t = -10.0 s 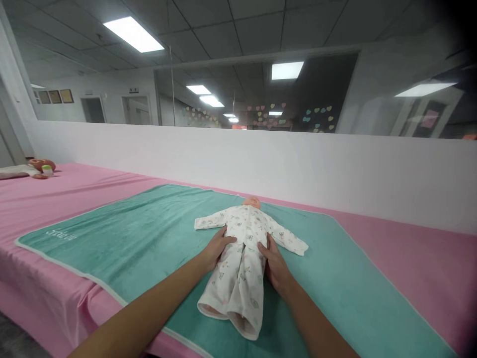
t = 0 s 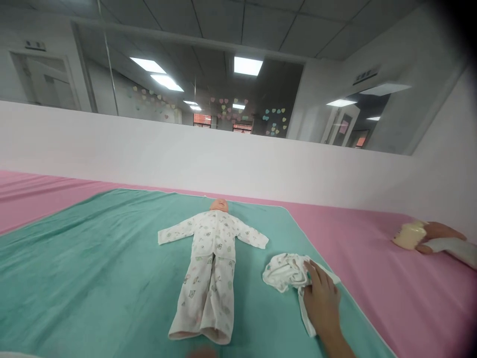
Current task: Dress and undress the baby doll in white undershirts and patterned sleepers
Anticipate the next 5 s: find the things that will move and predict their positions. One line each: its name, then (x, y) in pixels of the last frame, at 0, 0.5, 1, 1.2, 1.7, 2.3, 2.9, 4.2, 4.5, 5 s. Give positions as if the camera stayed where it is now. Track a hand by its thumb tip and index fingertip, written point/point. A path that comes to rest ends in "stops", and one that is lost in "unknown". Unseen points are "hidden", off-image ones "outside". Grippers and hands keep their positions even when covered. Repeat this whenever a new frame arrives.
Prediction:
right hand: (311, 283)/(306, 265) (219, 222)/(221, 222) (218, 213)/(218, 218) (222, 211)/(220, 218) (216, 223)/(219, 226) (219, 226)/(222, 233) (215, 239)/(217, 247) (221, 233)/(220, 241) (231, 231)/(233, 239) (259, 239)/(260, 243)

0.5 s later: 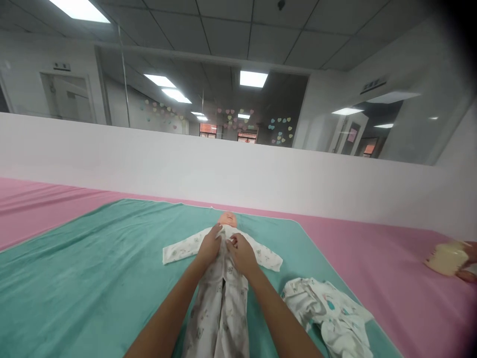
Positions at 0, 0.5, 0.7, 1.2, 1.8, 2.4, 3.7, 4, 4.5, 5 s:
left hand: (219, 238)/(222, 226) (220, 239)/(225, 225) (221, 239)/(227, 226) (219, 240)/(227, 236) (217, 241)/(226, 242) (216, 256)/(226, 255) (217, 258)/(229, 257) (220, 264)/(223, 262) (200, 246)/(203, 250) (187, 245)/(186, 238)
right hand: (230, 241)/(231, 240) (228, 229)/(227, 234) (231, 226)/(230, 234) (226, 240)/(228, 244) (230, 244)/(233, 253) (225, 261)/(227, 271) (232, 254)/(231, 263) (243, 251)/(244, 260) (273, 259)/(274, 264) (249, 246)/(249, 237)

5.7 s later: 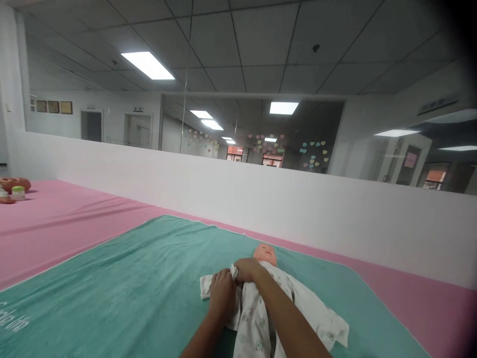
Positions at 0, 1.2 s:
left hand: (231, 281)/(235, 279) (212, 270)/(215, 271)
right hand: (238, 285)/(237, 278) (228, 289)/(230, 277)

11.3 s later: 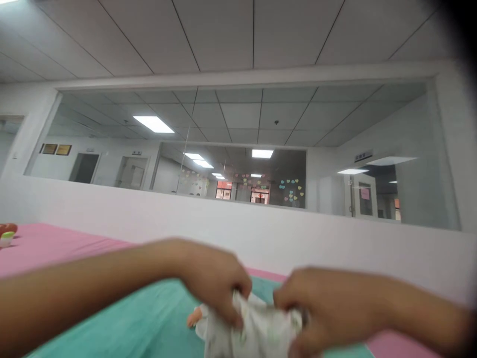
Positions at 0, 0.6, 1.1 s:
patterned sleeper pants: (252, 333) (255, 247) (237, 209)
left hand: (235, 304)/(237, 293) (246, 112)/(248, 138) unknown
right hand: (293, 338)/(288, 317) (276, 127)/(251, 148) (264, 124)/(241, 141)

